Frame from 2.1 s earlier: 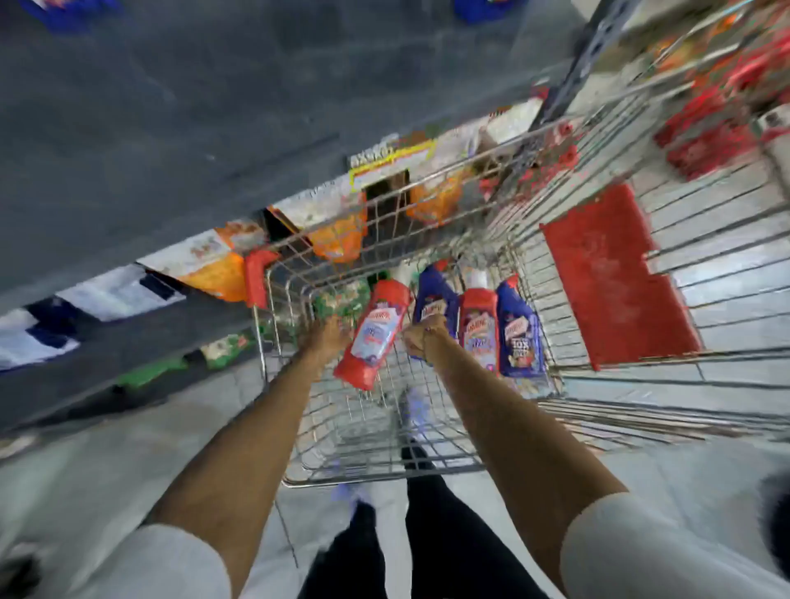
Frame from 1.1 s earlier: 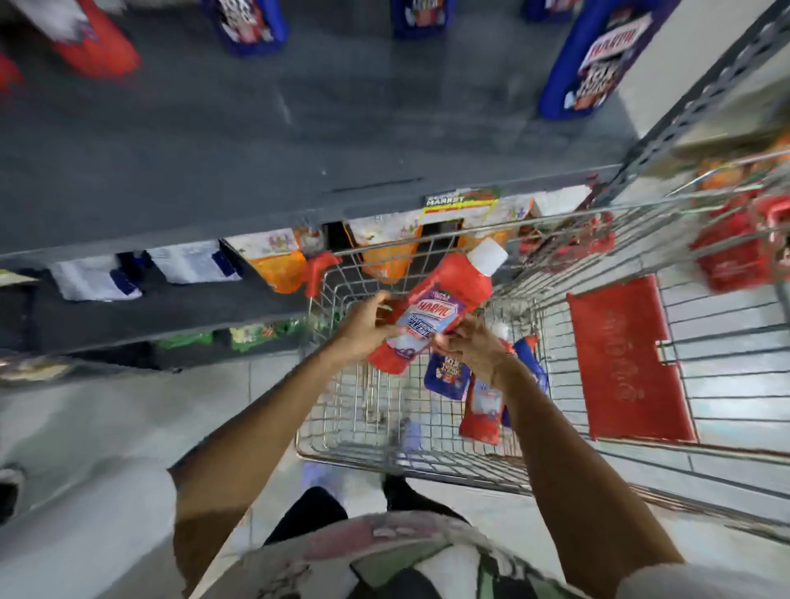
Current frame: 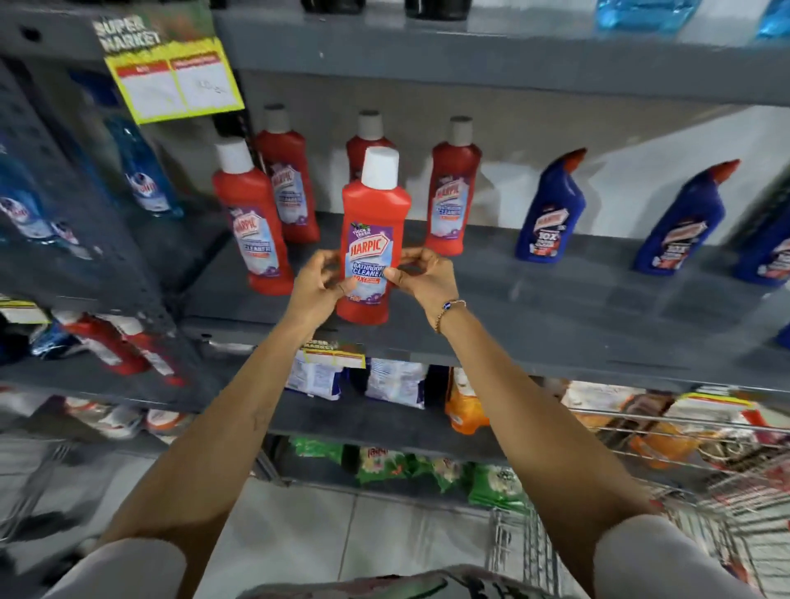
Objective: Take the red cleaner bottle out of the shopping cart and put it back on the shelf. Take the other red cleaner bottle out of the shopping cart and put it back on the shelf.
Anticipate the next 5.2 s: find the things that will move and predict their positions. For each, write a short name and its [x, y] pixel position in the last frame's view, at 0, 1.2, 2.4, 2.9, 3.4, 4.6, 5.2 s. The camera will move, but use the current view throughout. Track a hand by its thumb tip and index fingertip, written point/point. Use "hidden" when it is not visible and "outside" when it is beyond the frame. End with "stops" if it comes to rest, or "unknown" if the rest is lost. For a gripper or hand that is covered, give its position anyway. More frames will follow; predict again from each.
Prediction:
red Harpic cleaner bottle: [372, 243] [334, 245] stops
red Harpic cleaner bottle: [718, 596] [718, 596] outside [742, 597] [768, 487] [426, 236] [427, 241]
left hand: [355, 280]/[342, 260] [449, 308]/[452, 311] outside/[680, 598] outside/[719, 596] [743, 487]/[719, 464] [412, 256]/[405, 232] [417, 280]/[416, 278]
right hand: [383, 274]/[393, 262] [463, 325]/[456, 313] outside outside [755, 526]/[737, 504] [427, 283]/[435, 268] [459, 294]/[464, 279]

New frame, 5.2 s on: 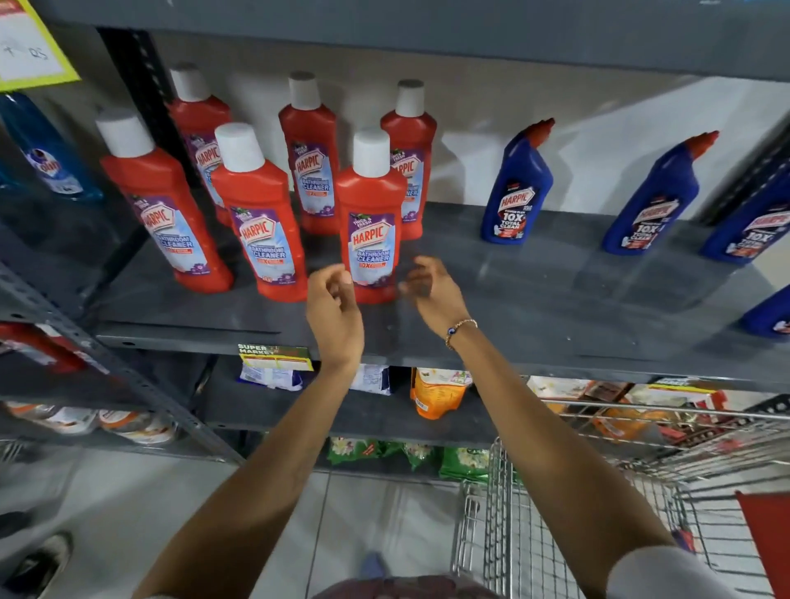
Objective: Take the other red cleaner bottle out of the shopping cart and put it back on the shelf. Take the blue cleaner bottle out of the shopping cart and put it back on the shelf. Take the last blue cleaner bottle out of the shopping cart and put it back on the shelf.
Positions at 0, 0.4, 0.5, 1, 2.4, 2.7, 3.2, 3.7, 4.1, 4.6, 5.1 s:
blue Harpic cleaner bottle: [587, 524] [587, 524] [587, 524] [597, 520] [639, 347] [522, 262] [484, 248] [499, 251] stops
blue Harpic cleaner bottle: [692, 593] [692, 593] [692, 593] [692, 593] [692, 593] [692, 593] [692, 593] [692, 593] [692, 593] [692, 589] [672, 566]
left hand: [358, 277]/[359, 274] [570, 358]/[568, 364] [625, 382]/[623, 388] [591, 511]/[585, 515] [605, 386]/[596, 344] [498, 307]/[488, 274] [468, 289]/[451, 259] [582, 350]/[579, 350] [692, 530]/[680, 531] outside [666, 579]/[647, 557]
right hand: [411, 288]/[416, 269] [603, 384]/[600, 384] [650, 425]/[647, 428] [627, 558]/[625, 556] [653, 401]/[653, 372] [538, 309]/[553, 286] [504, 286]/[513, 269] [598, 353]/[603, 360] [735, 545]/[728, 554] outside outside

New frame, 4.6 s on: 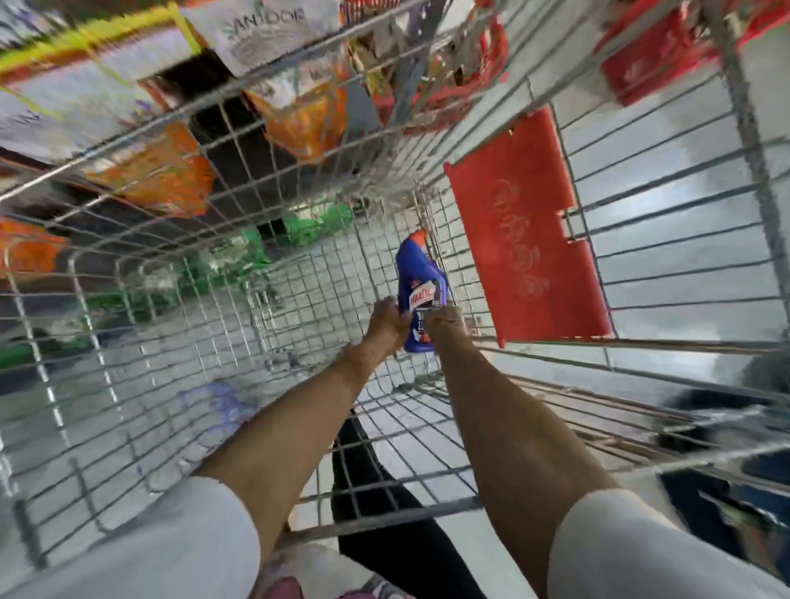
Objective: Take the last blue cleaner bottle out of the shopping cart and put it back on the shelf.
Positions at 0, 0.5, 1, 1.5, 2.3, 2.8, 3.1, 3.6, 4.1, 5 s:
blue Harpic cleaner bottle: [421, 293] [383, 293] [201, 177] hidden hidden hidden hidden hidden hidden hidden
left hand: [410, 316]/[402, 323] [368, 319]/[354, 302] [108, 268]/[46, 183] unknown
right hand: [426, 323]/[428, 324] [399, 325]/[399, 325] [248, 248]/[206, 176] unknown

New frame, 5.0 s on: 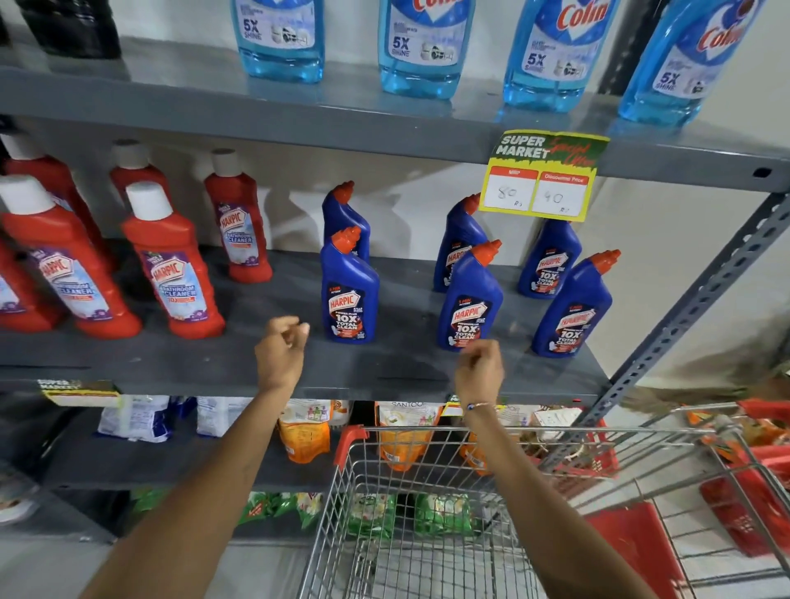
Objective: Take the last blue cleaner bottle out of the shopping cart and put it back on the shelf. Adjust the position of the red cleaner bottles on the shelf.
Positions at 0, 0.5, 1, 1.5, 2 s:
red Harpic cleaner bottle: [64, 266] [48, 258] [61, 263] [88, 259] [95, 261]
red Harpic cleaner bottle: [172, 268] [172, 268] [186, 265] [212, 265] [216, 265]
left hand: [300, 328]/[290, 324] [109, 315]/[64, 323] [116, 332]/[88, 303] [137, 327]/[115, 302] [144, 328]/[119, 304]
right hand: [461, 361]/[459, 353] [237, 333]/[243, 317] [188, 338]/[214, 302] [210, 335]/[231, 304] [217, 335]/[236, 305]

